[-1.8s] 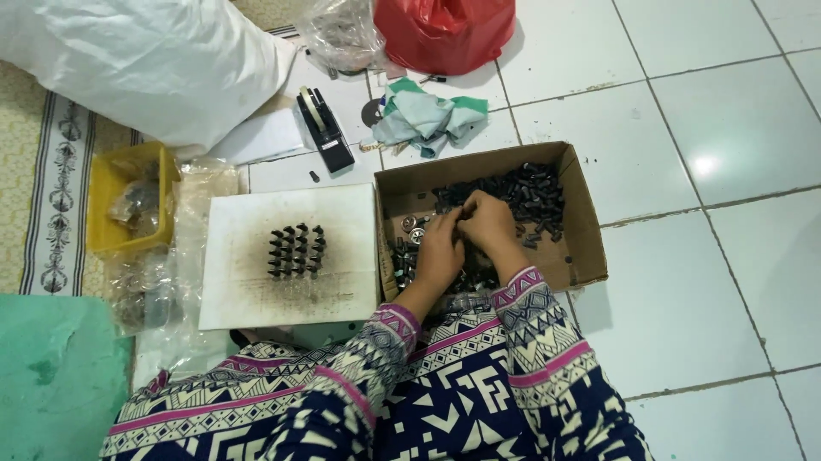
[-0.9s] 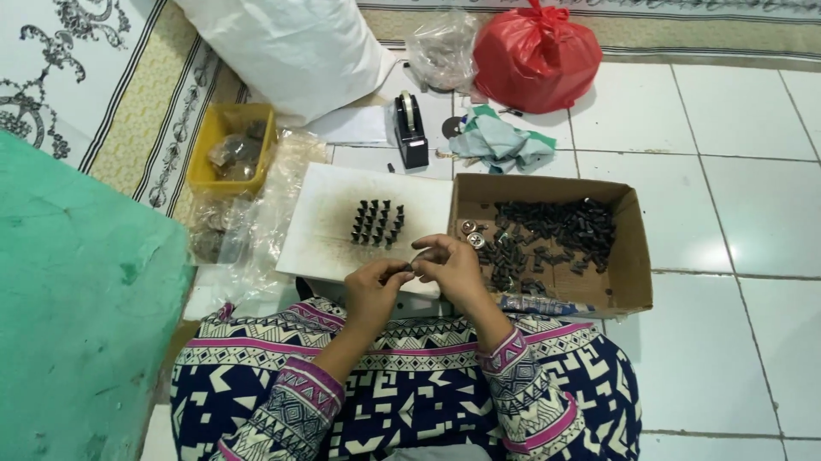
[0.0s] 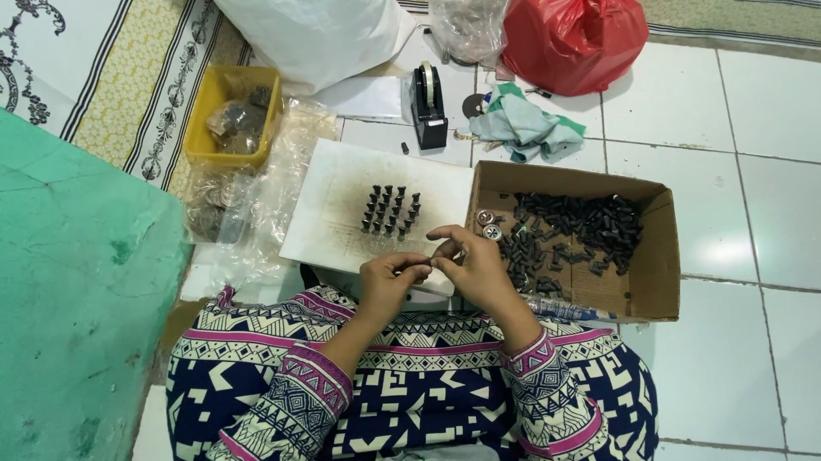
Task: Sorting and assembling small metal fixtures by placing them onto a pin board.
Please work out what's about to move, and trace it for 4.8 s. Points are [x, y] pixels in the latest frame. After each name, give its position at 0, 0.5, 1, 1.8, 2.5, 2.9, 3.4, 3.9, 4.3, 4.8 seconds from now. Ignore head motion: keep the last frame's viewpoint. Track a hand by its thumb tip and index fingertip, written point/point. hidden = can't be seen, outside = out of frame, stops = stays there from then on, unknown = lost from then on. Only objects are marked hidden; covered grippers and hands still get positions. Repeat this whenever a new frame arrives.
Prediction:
small black fixture: [427, 262] [434, 269] [428, 270] [413, 240] stops
left hand: [426, 269]/[426, 260] [430, 278]/[430, 266] [426, 278]/[426, 267] [408, 268]/[406, 252] [437, 276]/[439, 264] [509, 277]/[518, 269] [512, 249]/[514, 244] [513, 251]/[507, 243] [542, 261]/[546, 245] [448, 274]/[448, 258]
right hand: [435, 265]/[431, 239] [440, 272]/[440, 246] [433, 272]/[434, 252] [417, 245]/[413, 225] [456, 253]/[454, 223] [567, 259]/[567, 244] [546, 248]/[535, 238] [565, 245]/[558, 236] [566, 240]/[564, 237] [457, 274]/[448, 234]

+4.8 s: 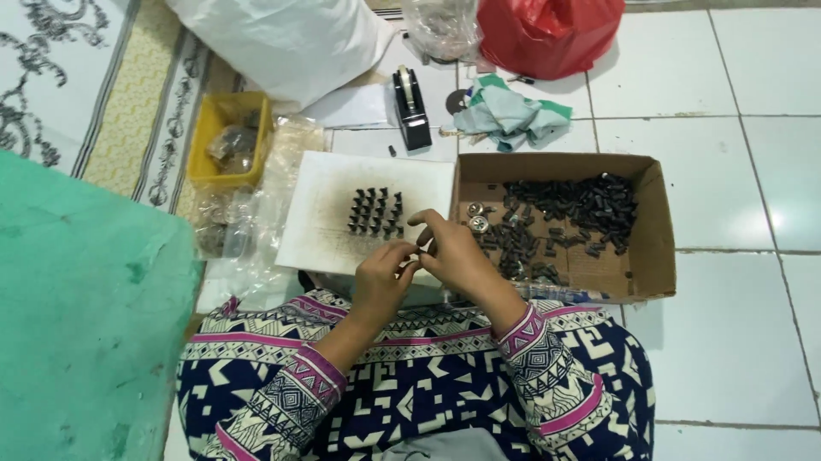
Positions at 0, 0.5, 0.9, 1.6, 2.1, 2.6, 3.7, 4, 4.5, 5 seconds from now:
small black fixture: [413, 257] [402, 246] [400, 246] [408, 258] [412, 259] [400, 241] [403, 233] stops
left hand: [419, 260]/[416, 245] [399, 250]/[397, 242] [396, 245]/[397, 238] [404, 257]/[403, 249] [404, 260]/[403, 252] [393, 242]/[392, 231] [402, 235]/[412, 215] [486, 242]/[497, 226] [555, 223]/[560, 215] [549, 223]/[550, 220]
right hand: [424, 259]/[412, 222] [406, 245]/[407, 214] [404, 233]/[406, 198] [409, 256]/[398, 223] [412, 257]/[409, 232] [400, 245]/[400, 212] [425, 224]/[417, 198] [526, 210]/[523, 188] [572, 228]/[568, 221] [565, 223]/[564, 217]

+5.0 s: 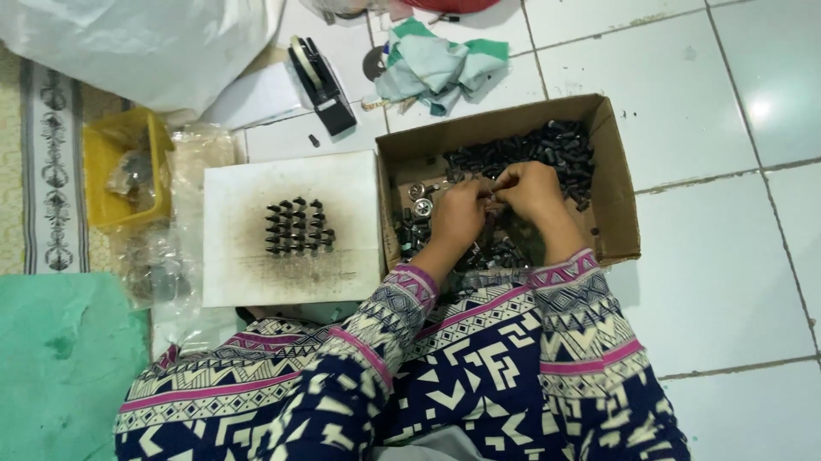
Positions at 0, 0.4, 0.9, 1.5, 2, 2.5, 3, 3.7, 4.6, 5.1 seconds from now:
small black fixture: [493, 192] [395, 220] [337, 255] [333, 259] [345, 264] [352, 262] [336, 225] [333, 226] [340, 223] [340, 223]
left hand: [481, 201]/[483, 197] [390, 233]/[387, 225] [322, 271]/[318, 261] [308, 269]/[306, 260] [316, 274]/[311, 262] [323, 273]/[309, 247] [296, 248]/[279, 219] [291, 245]/[291, 222] [448, 241]/[457, 227] [520, 214]/[518, 194]
right hand: [501, 196]/[500, 189] [398, 225]/[392, 207] [319, 258]/[308, 237] [308, 265]/[294, 252] [326, 272]/[319, 245] [338, 273]/[333, 252] [312, 237]/[306, 213] [323, 235]/[305, 217] [529, 207]/[533, 188] [534, 205]/[527, 192]

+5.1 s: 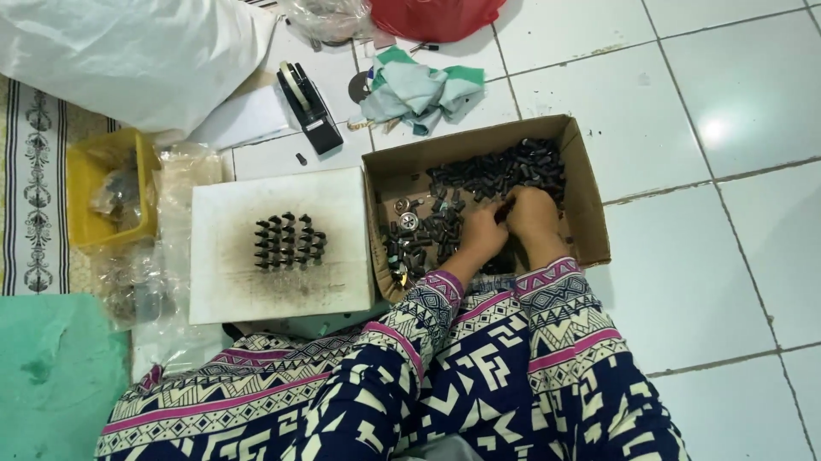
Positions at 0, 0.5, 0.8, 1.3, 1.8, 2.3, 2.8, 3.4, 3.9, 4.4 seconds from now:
small black fixture: hidden [478, 198] [404, 220] [335, 269] [340, 263] [344, 261] [361, 278] [371, 281] [373, 282] [338, 219]
left hand: [503, 222]/[500, 204] [477, 216]/[473, 197] [398, 245]/[394, 231] [311, 288]/[306, 277] [310, 286]/[307, 274] [310, 284]/[306, 270] [329, 298]/[328, 287] [334, 302]/[333, 289] [338, 304]/[335, 291] [291, 239]/[292, 223]
right hand: [516, 214]/[509, 201] [483, 211]/[480, 191] [405, 235]/[400, 210] [316, 283]/[307, 259] [310, 277]/[302, 250] [310, 275]/[301, 253] [329, 295]/[313, 276] [343, 296]/[337, 273] [349, 298]/[343, 276] [310, 233]/[300, 205]

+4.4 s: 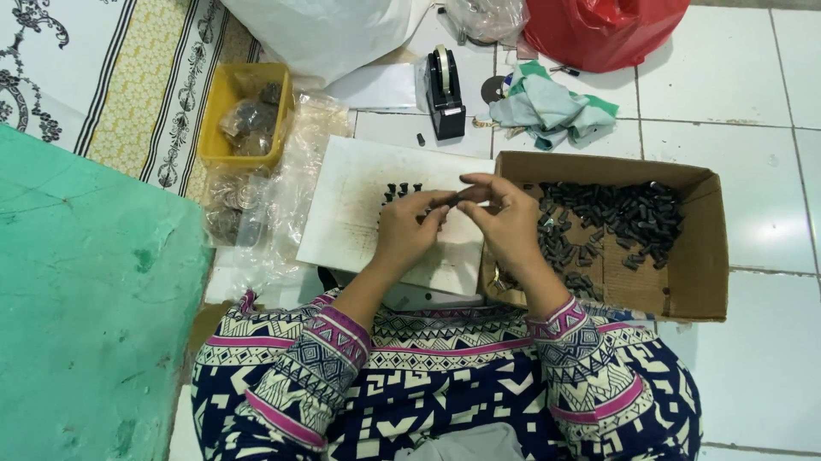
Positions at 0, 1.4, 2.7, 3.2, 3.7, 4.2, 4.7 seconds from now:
small black fixture: hidden hidden [605, 206] [469, 248] [422, 244] [416, 236] [420, 244]
left hand: [442, 208]/[450, 192] [512, 231]/[520, 218] [593, 238]/[590, 190] [468, 259]/[468, 246] [423, 249]/[419, 243] [416, 244]/[418, 237] [423, 250]/[423, 238]
right hand: [461, 208]/[465, 178] [556, 196]/[560, 162] [619, 216]/[611, 202] [482, 255]/[470, 230] [432, 249]/[432, 221] [431, 229]/[437, 198] [431, 244]/[420, 210]

